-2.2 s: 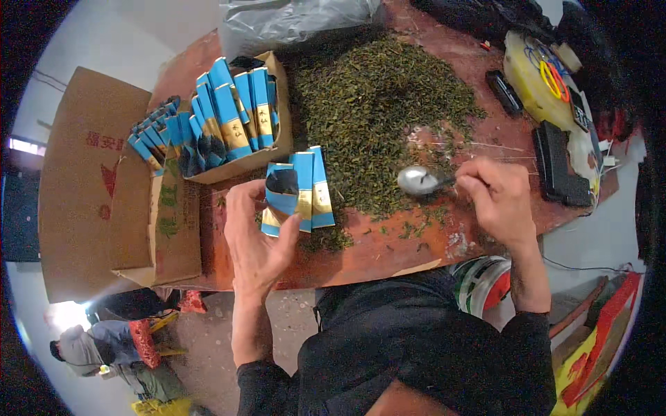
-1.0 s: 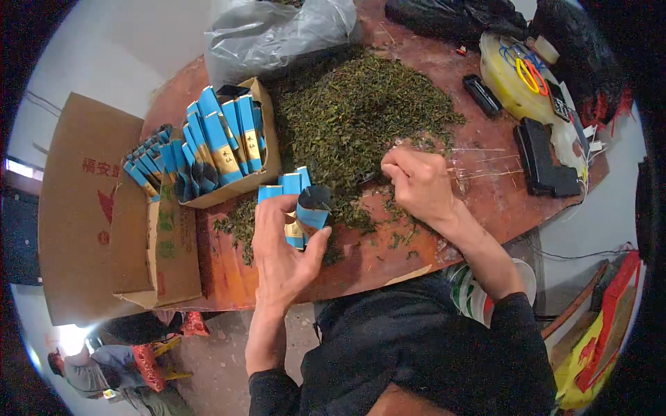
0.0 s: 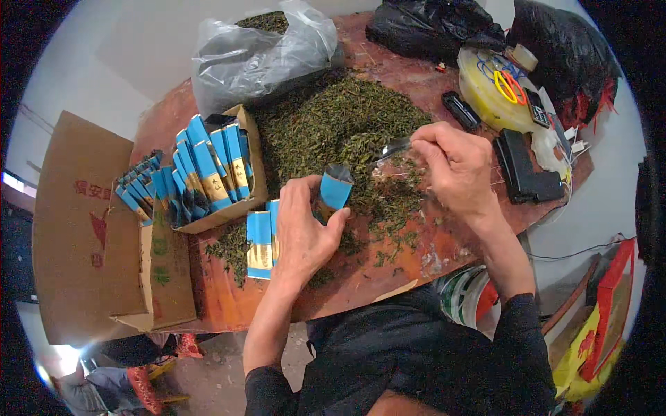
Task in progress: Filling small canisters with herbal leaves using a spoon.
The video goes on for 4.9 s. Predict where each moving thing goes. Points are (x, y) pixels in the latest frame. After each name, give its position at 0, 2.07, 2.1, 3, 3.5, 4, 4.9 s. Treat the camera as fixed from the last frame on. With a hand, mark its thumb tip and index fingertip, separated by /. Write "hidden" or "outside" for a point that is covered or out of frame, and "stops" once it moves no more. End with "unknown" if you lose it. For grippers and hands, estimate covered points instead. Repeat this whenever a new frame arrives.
metal spoon: (387, 152) (359, 156) (360, 155) (367, 179) (366, 175) (381, 154) (366, 152)
blue and gold tea pouch: (334, 191) (336, 190) (337, 190) (319, 197) (319, 197) (325, 193) (330, 189)
left hand: (341, 210)/(318, 181) (345, 209)/(322, 180) (345, 209)/(321, 179) (334, 210)/(303, 185) (335, 211)/(304, 184) (335, 209)/(308, 181) (339, 209)/(314, 178)
right hand: (421, 139)/(418, 137) (397, 181)/(388, 166) (399, 179)/(389, 164) (386, 174)/(386, 173) (385, 162)/(382, 164) (402, 144)/(398, 145) (396, 150)/(386, 145)

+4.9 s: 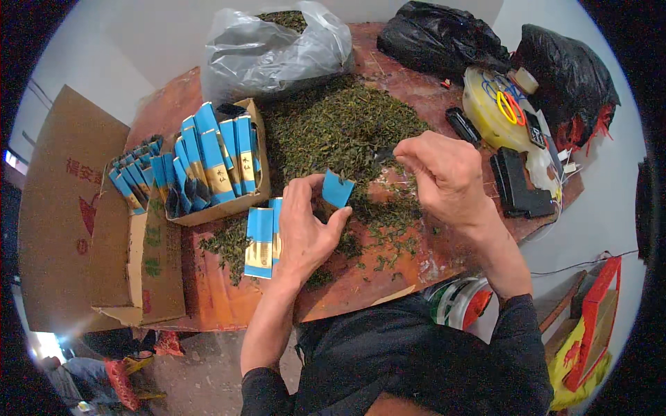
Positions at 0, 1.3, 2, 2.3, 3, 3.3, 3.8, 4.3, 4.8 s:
metal spoon: (382, 157) (361, 151) (362, 156) (360, 157) (360, 162) (368, 158) (384, 164) (383, 167) (390, 164)
blue and gold tea pouch: (336, 191) (335, 192) (335, 192) (335, 192) (332, 190) (329, 193) (332, 200) (295, 199) (103, 209)
right hand: (409, 157)/(402, 152) (398, 179)/(397, 165) (396, 184)/(393, 170) (402, 187)/(393, 172) (394, 194)/(393, 178) (408, 187)/(404, 170) (423, 178)/(414, 172) (418, 170)/(414, 166) (423, 168)/(420, 164)

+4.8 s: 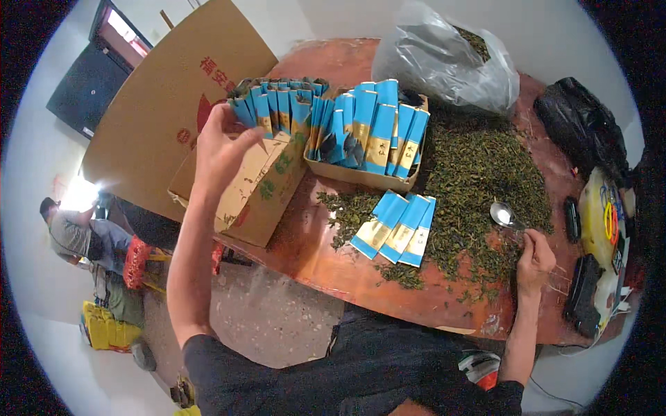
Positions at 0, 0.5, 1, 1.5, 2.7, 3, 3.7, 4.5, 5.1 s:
blue and gold tea pouch: (241, 114) (236, 121) (247, 114) (246, 114) (256, 115) stops
left hand: (260, 129)/(245, 112) (245, 132)/(233, 124) (252, 123)/(249, 117) (241, 125)/(233, 118) unknown

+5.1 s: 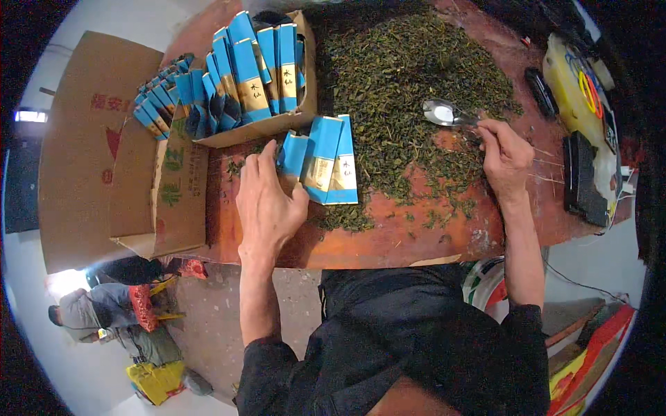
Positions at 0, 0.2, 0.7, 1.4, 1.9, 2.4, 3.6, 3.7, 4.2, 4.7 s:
metal spoon: (450, 115) (449, 116) (449, 116) (450, 116) (462, 141) (425, 134) (469, 104) (471, 104) (465, 109) (454, 103)
blue and gold tea pouch: (291, 161) (284, 159) (279, 169) (285, 179) (359, 190) (373, 182) (398, 132) stops
left hand: (292, 185)/(272, 145) (285, 184)/(267, 146) (285, 186)/(265, 152) (303, 183)/(279, 159) (379, 207)/(356, 168) (390, 196)/(372, 155) (413, 160)/(382, 115) (413, 160)/(382, 115) (415, 158)/(385, 112) (415, 156)/(387, 110)
right hand: (486, 126)/(482, 121) (485, 126)/(482, 122) (486, 127)/(482, 122) (486, 126)/(483, 122) (488, 146)/(490, 142) (438, 131)/(439, 130) (509, 105)/(504, 103) (511, 106)/(506, 105) (503, 110)/(506, 107) (496, 125)/(494, 115)

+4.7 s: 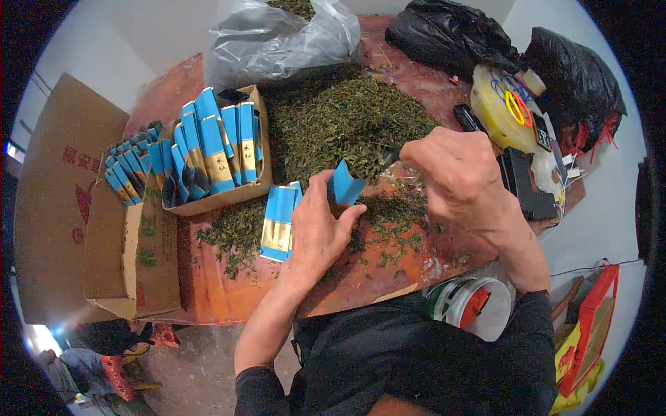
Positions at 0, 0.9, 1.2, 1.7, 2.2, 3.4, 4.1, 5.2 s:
metal spoon: (385, 159) (379, 154) (376, 157) (379, 153) (382, 154) (409, 162) (374, 170) (397, 151)
blue and gold tea pouch: (347, 186) (346, 186) (345, 185) (345, 188) (346, 189) (337, 194) (333, 191) (338, 189)
left hand: (361, 207)/(332, 172) (359, 207)/(331, 173) (358, 207)/(331, 174) (357, 206)/(330, 175) (356, 207)/(335, 171) (352, 209)/(327, 179) (349, 207)/(319, 176) (354, 206)/(325, 172)
right hand: (422, 169)/(418, 162) (410, 183)/(413, 172) (412, 191)/(409, 173) (418, 191)/(411, 171) (426, 190)/(419, 172) (444, 174)/(436, 163) (395, 163)/(394, 164) (438, 151)/(438, 148)

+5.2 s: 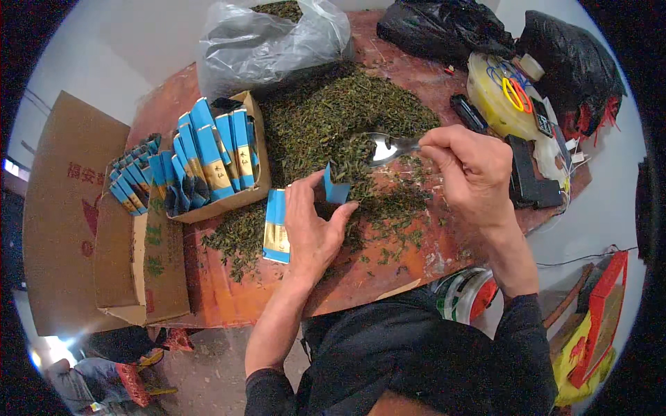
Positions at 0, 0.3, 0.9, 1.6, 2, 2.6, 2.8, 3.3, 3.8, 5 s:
metal spoon: (387, 148) (380, 154) (372, 154) (376, 151) (375, 155) (370, 150) (370, 143) (374, 144) (385, 139) (375, 149)
blue and gold tea pouch: (335, 188) (337, 187) (339, 185) (339, 185) (338, 185) (341, 185) (341, 183) (349, 178) stops
left hand: (352, 205)/(321, 173) (350, 204)/(324, 173) (352, 204)/(327, 172) (351, 204)/(325, 173) (351, 204)/(327, 173) (353, 206)/(328, 174) (353, 202)/(329, 170) (359, 197)/(330, 168) stops
right hand: (430, 145)/(429, 142) (420, 154)/(421, 149) (423, 163)/(411, 157) (434, 167)/(417, 153) (428, 168)/(414, 158) (415, 152)/(404, 134) (417, 150)/(409, 132) (427, 144)/(420, 137) (434, 140)/(421, 127) (430, 154)/(411, 139)

